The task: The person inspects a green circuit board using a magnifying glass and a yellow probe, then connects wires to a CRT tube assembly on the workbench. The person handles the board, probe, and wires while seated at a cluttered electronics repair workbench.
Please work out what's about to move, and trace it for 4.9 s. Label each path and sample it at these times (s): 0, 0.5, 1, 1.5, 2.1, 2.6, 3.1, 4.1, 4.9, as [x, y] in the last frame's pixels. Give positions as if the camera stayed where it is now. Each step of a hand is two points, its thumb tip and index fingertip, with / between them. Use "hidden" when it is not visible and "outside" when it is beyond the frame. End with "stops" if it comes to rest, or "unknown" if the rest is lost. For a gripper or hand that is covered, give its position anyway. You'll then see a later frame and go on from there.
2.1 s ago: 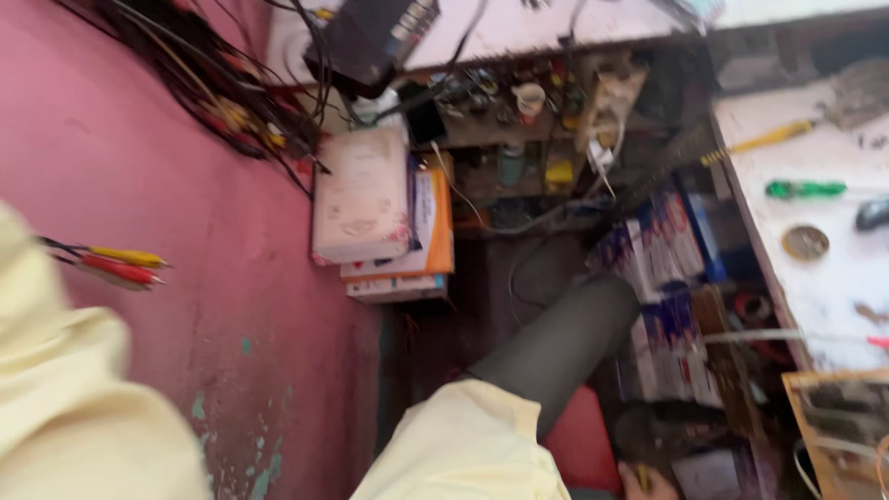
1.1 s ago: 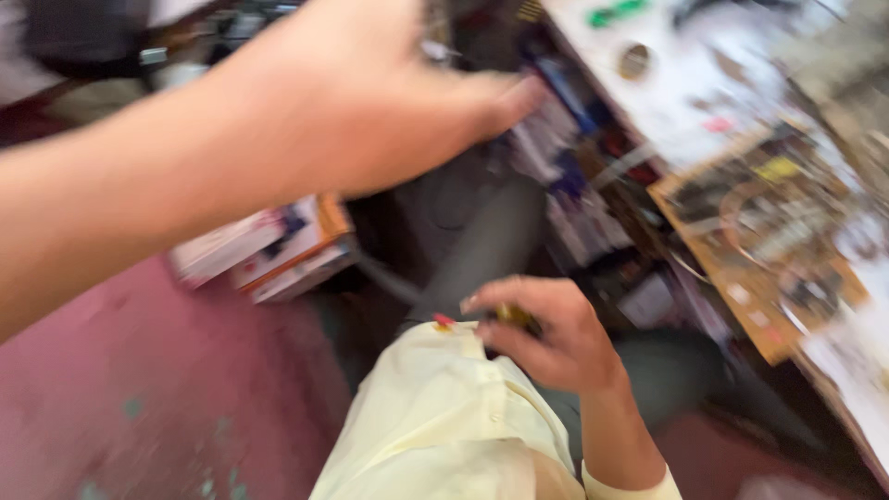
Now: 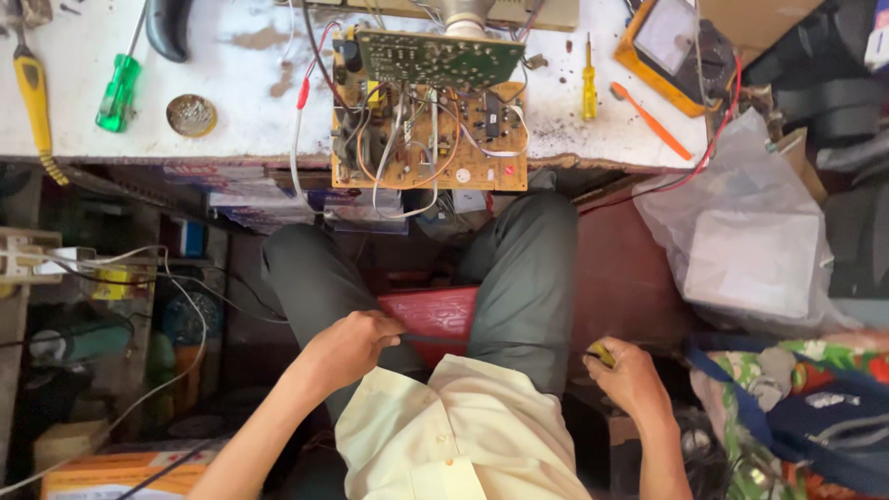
small yellow probe screwdriver: [601, 354] [657, 233] [637, 101] stops
black AV cable with RCA plugs: [410, 337] [253, 365] stops
thin grey-brown wire: [699, 62] [699, 62] [699, 62] [699, 62] [711, 25] [698, 81] outside [608, 125] hidden
left hand: [392, 340]/[402, 331] [363, 334]/[363, 321] [396, 313]/[393, 301] [388, 319]/[386, 310] [355, 328]/[352, 313] [381, 316]/[379, 307] [424, 318]/[418, 309] [556, 243]/[541, 208] [539, 207]/[543, 203]
right hand: [590, 361]/[595, 359] [647, 231]/[653, 217] [627, 94]/[636, 81] [618, 53]/[617, 51] outside outside outside [599, 191]/[579, 157] [557, 213]/[535, 179]

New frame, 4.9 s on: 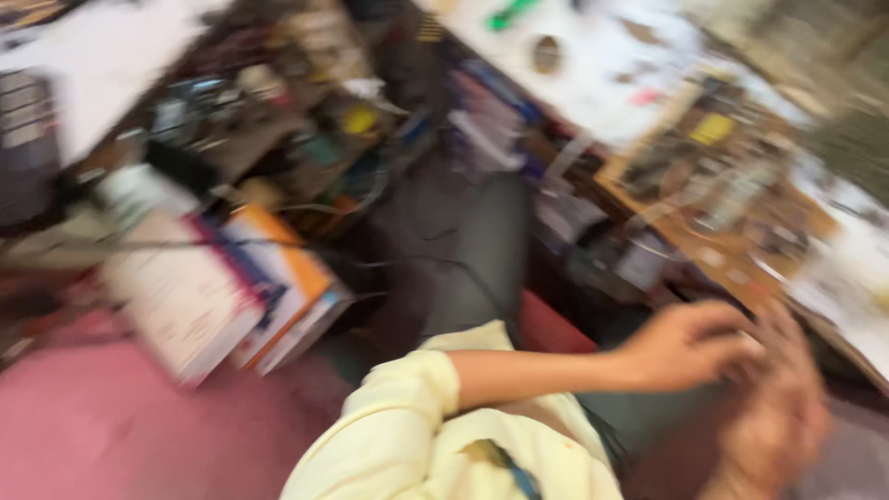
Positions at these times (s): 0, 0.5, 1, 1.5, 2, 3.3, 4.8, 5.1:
thin grey-brown wire: hidden hidden [854, 337] [864, 331] [849, 322] outside outside outside
left hand: [748, 349]/[750, 348] [734, 370]/[737, 375] [737, 352]/[736, 352] [700, 345]/[698, 351] [688, 338]/[680, 346] [524, 295]/[523, 289] [529, 297]/[521, 291] [523, 292]/[513, 290]
right hand: [787, 372]/[770, 325] [729, 368]/[744, 354] [755, 369]/[766, 364] [727, 374]/[745, 360] [713, 368]/[731, 360] [820, 418]/[836, 409] outside [852, 203]/[859, 192]

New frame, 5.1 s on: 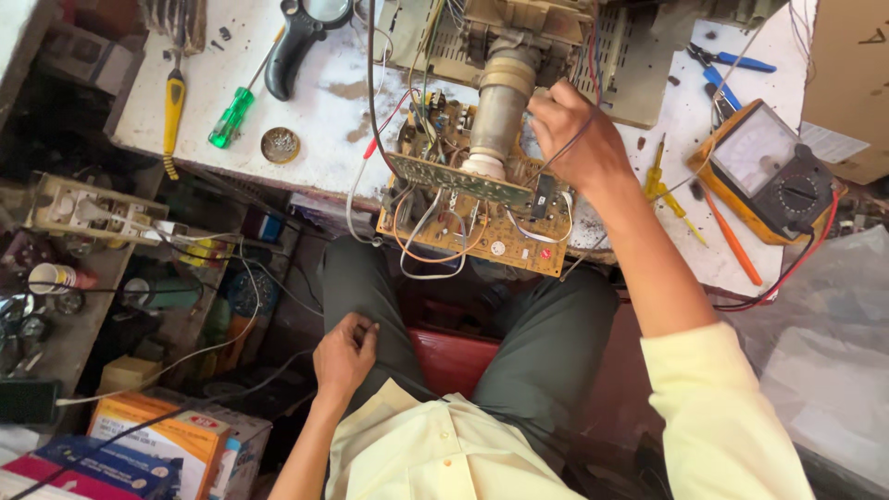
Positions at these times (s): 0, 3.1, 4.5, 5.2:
left hand: [375, 328]/[367, 331] [371, 320]/[366, 321] [376, 314]/[368, 317] [365, 313]/[360, 314]
right hand: [537, 126]/[537, 115] [541, 123]/[552, 103] [520, 100]/[513, 89] [522, 86]/[517, 82]

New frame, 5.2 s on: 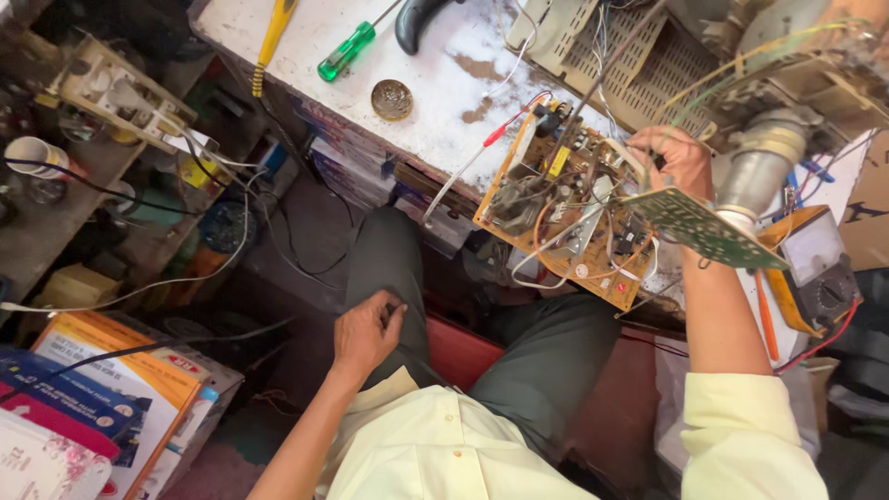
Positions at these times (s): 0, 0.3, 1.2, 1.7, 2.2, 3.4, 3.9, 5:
left hand: [403, 309]/[396, 308] [403, 306]/[395, 306] [265, 221]/[265, 223] [120, 119]/[145, 117] [102, 109]/[124, 124] [372, 258]/[355, 257] [378, 316]/[355, 323] [419, 330]/[394, 337]
right hand: [635, 150]/[633, 145] [641, 154]/[638, 146] [604, 191]/[602, 182] unknown

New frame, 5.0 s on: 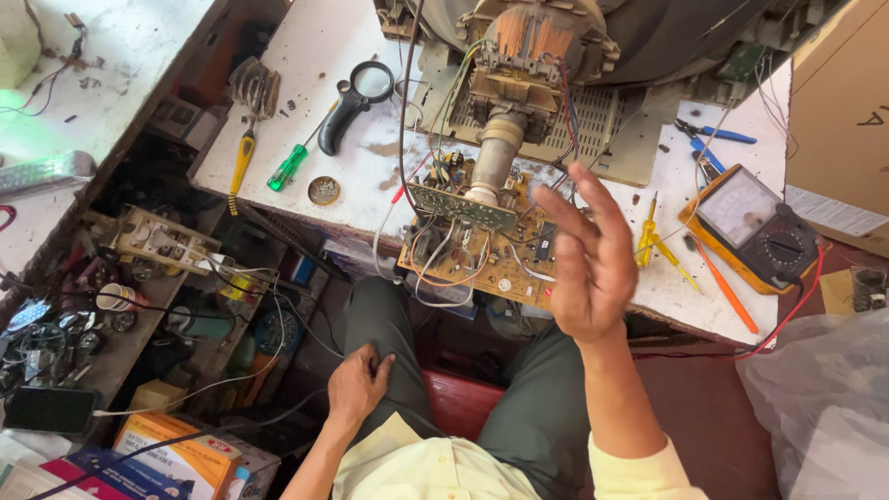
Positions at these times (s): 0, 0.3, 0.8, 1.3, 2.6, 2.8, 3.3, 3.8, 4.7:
thin grey-brown wire: [674, 233] [674, 233] [674, 233] [674, 233] [674, 233] [674, 233] [674, 233] [552, 304] [543, 285]
left hand: [392, 359]/[371, 370] [389, 357]/[369, 367] [359, 311]/[396, 236] [470, 222]/[520, 185] [393, 360]/[378, 342] [417, 377]/[413, 359] [422, 401]/[423, 392] [419, 388]/[421, 381] [499, 354]/[514, 346]
right hand: [572, 237]/[588, 187] [526, 218]/[515, 177] [620, 237]/[614, 219] [645, 270]/[638, 259] [715, 371]/[715, 371] [704, 365]/[700, 371] [653, 359]/[655, 352] [585, 303]/[586, 283] [516, 344]/[512, 320]

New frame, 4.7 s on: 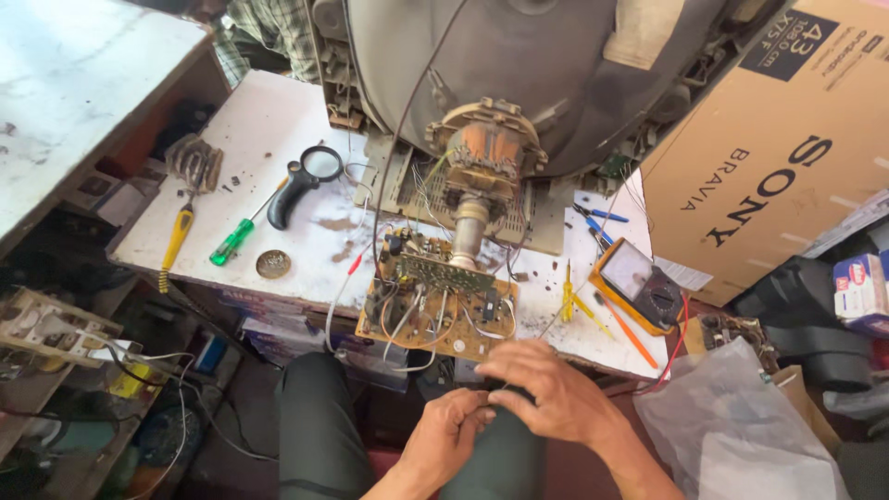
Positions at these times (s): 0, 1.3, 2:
thin grey-brown wire: [551, 322] [525, 304] [618, 316]
left hand: [474, 412]/[488, 402] [396, 466]/[399, 459] [553, 357]/[560, 353]
right hand: [496, 397]/[490, 373] [534, 321]/[538, 284] [574, 361]/[583, 329]

